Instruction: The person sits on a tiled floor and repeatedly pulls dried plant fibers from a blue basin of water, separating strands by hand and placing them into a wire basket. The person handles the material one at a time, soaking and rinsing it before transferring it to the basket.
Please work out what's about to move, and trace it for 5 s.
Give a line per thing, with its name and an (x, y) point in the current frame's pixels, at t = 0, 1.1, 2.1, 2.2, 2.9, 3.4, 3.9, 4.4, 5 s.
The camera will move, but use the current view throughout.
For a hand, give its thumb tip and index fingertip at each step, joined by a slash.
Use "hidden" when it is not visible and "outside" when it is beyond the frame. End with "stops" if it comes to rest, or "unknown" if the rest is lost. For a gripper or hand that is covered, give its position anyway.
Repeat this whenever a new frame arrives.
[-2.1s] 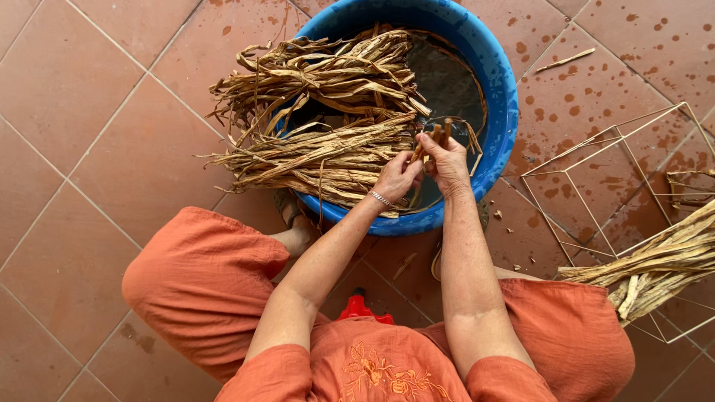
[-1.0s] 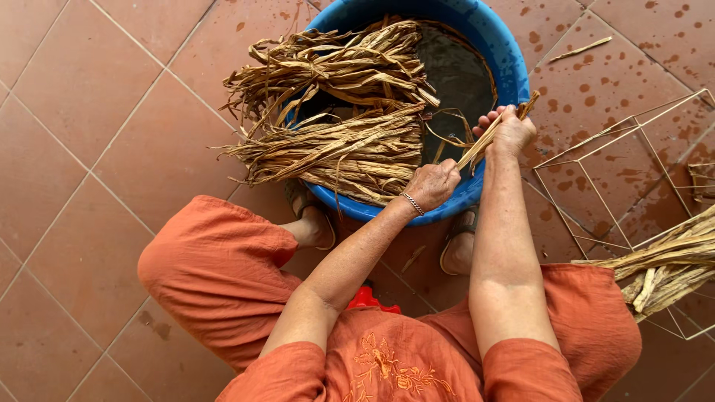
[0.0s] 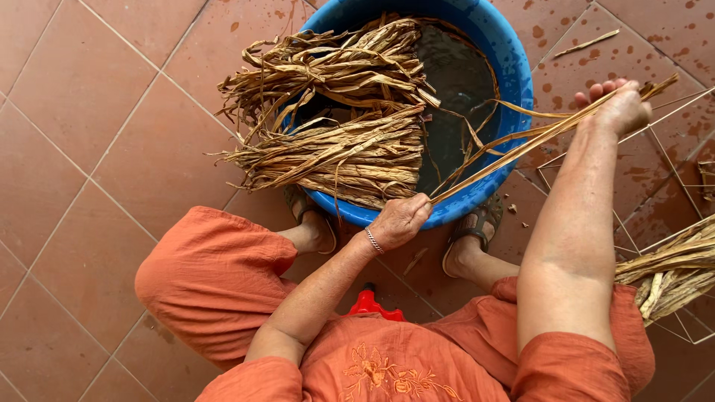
bunch of wet tan fiber strands: (525, 145) (451, 150) (450, 129) (452, 137) (499, 141) (546, 122) (467, 133) (461, 131) (460, 125)
left hand: (427, 206)/(425, 211) (366, 154)/(367, 142) (438, 134)/(440, 136) (438, 146)/(437, 160) (442, 184)/(439, 191) (400, 205)/(399, 210) (379, 150)/(378, 139) (414, 152)/(409, 149) (446, 133)/(443, 131)
right hand: (625, 91)/(621, 81) (439, 143)/(440, 139) (441, 121)/(431, 128) (452, 116)/(443, 123) (552, 96)/(541, 95) (686, 57)/(668, 53) (452, 126)/(450, 119) (455, 120)/(454, 125) (453, 118)/(440, 117)

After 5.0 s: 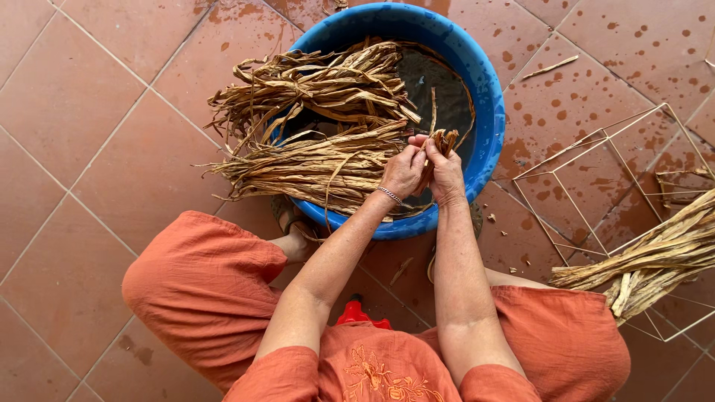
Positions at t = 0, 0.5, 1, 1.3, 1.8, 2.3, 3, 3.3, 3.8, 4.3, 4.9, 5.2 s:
bunch of wet tan fiber strands: (438, 145) (444, 159) (494, 157) (508, 145) (485, 142) (419, 192) (439, 140) (443, 134) (456, 142) (467, 149) (472, 156) (482, 154)
left hand: (425, 152)/(423, 151) (434, 175)/(431, 182) (411, 217)/(410, 229) (401, 220)/(398, 227) (390, 228)/(391, 215) (368, 199)/(369, 195) (426, 155)/(424, 158) (433, 140)/(430, 144) (449, 158)/(443, 165) (447, 176)/(442, 182) (437, 193)/(432, 202) (432, 199)/(427, 207)
right hand: (431, 138)/(420, 137) (458, 130)/(448, 138) (548, 116)/(539, 113) (594, 91)/(578, 88) (547, 69)/(537, 64) (409, 190)/(408, 181) (437, 131)/(433, 131) (440, 127)/(426, 128) (466, 116)/(460, 121) (488, 112)/(481, 118) (507, 116)/(501, 116) (525, 109)/(518, 110)

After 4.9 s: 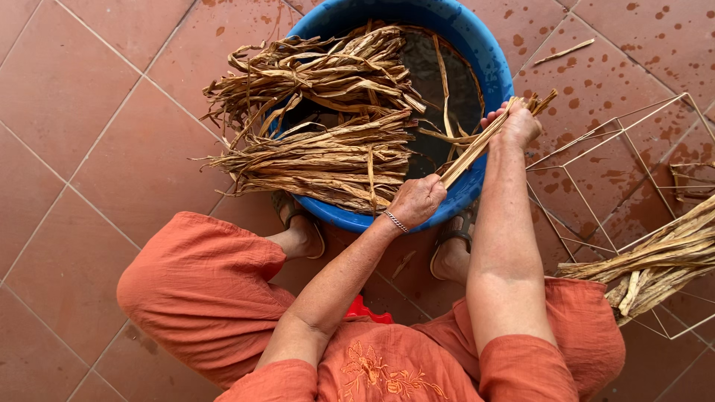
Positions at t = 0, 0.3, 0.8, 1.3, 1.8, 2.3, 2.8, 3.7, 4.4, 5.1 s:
bunch of wet tan fiber strands: (478, 145) (489, 144) (522, 139) (546, 137) (508, 109) (441, 159) (454, 118) (442, 116) (431, 102) (449, 122)
left hand: (442, 184)/(435, 193) (436, 191)/(431, 198) (421, 207)/(415, 214) (381, 217)/(383, 226) (415, 212)/(408, 191) (405, 224)/(404, 215) (432, 161)/(410, 113) (447, 140)/(450, 119) (438, 115)/(446, 102) (459, 147)/(449, 132)
right hand: (516, 103)/(509, 104) (535, 96)/(528, 97) (618, 78)/(606, 77) (713, 59)/(689, 62) (528, 76)/(548, 58) (431, 162)/(434, 150) (450, 105)/(438, 98) (453, 77)/(447, 62) (448, 110)/(456, 95) (453, 101)/(454, 105)

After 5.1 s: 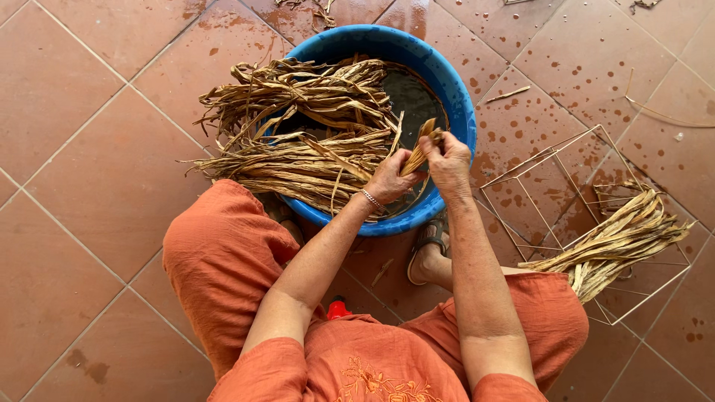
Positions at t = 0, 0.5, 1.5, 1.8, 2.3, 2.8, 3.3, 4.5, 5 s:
bunch of wet tan fiber strands: (418, 153) (466, 132) (397, 188) (417, 154) (483, 118) (470, 201) (614, 291) (613, 261) hidden
left hand: (427, 175)/(417, 163) (426, 149)/(420, 147) (365, 223)/(369, 196) (418, 193)/(409, 141) (401, 173)/(395, 160) (391, 149)/(392, 146) (502, 221)/(530, 208) (330, 194)/(332, 190) (350, 198)/(352, 196)
right hand: (423, 136)/(423, 139) (523, 102)/(512, 107) (386, 202)/(391, 197) (418, 143)/(419, 144) (558, 71)/(551, 73) (557, 229)/(549, 224) (615, 319)/(616, 320) (631, 322)/(628, 316) (417, 183)/(421, 176)

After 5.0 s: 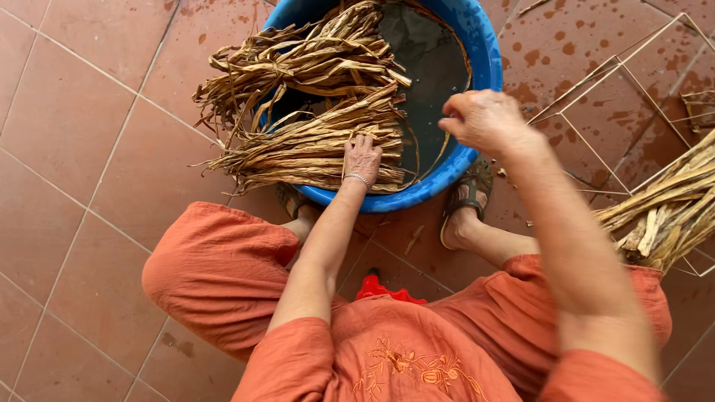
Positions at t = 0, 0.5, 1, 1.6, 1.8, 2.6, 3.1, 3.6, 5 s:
few long tan fiber strands: hidden hidden hidden hidden hidden (378, 174) (393, 144) (400, 139) (450, 144)
thin brown fiber scrap: (416, 151) (416, 151) (410, 163) (359, 119) (317, 127) (309, 149) (309, 149) (309, 149) hidden
left hand: (376, 154)/(378, 151) (396, 182)/(397, 178) (396, 172)/(395, 170) (360, 117)/(363, 115) (330, 137)/(335, 133) (359, 161)/(354, 149) (383, 166)/(377, 164) (403, 139)/(402, 134) (427, 160)/(425, 172)
right hand: (442, 125)/(448, 116) (430, 141)/(427, 135) (419, 131)/(421, 125) (406, 128)/(404, 146) (393, 140)/(385, 169) (387, 160)/(384, 173) (409, 126)/(401, 123) (409, 128)/(400, 127) (496, 82)/(490, 81)

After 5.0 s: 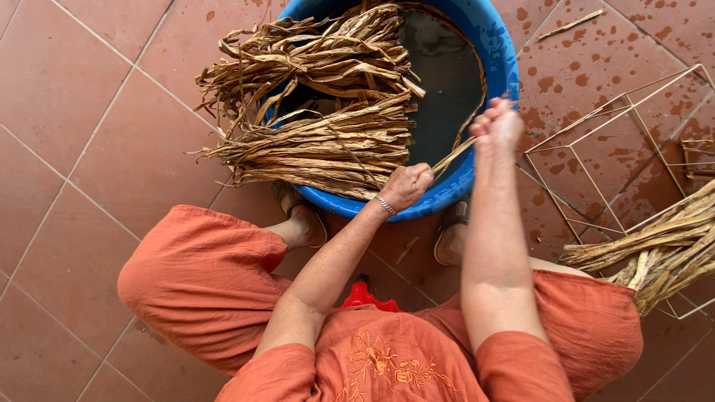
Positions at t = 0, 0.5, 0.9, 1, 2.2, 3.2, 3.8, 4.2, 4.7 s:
few long tan fiber strands: (452, 156) (482, 141) (501, 134) (499, 135) (407, 143) (461, 147) (485, 156) (500, 157) (515, 154)
left hand: (429, 170)/(425, 181) (416, 179)/(412, 187) (381, 180)/(377, 191) (371, 180)/(368, 189) (399, 149)/(397, 156) (453, 159)/(450, 168) (466, 175)/(459, 176) (446, 197)/(439, 197) (430, 208)/(424, 210)
right hand: (505, 100)/(499, 99) (580, 74)/(571, 73) (688, 43)/(668, 44) (692, 40)/(671, 43) (410, 137)/(407, 140) (475, 125)/(468, 127) (542, 103)/(529, 101) (603, 75)/(590, 74) (654, 64)/(638, 66)

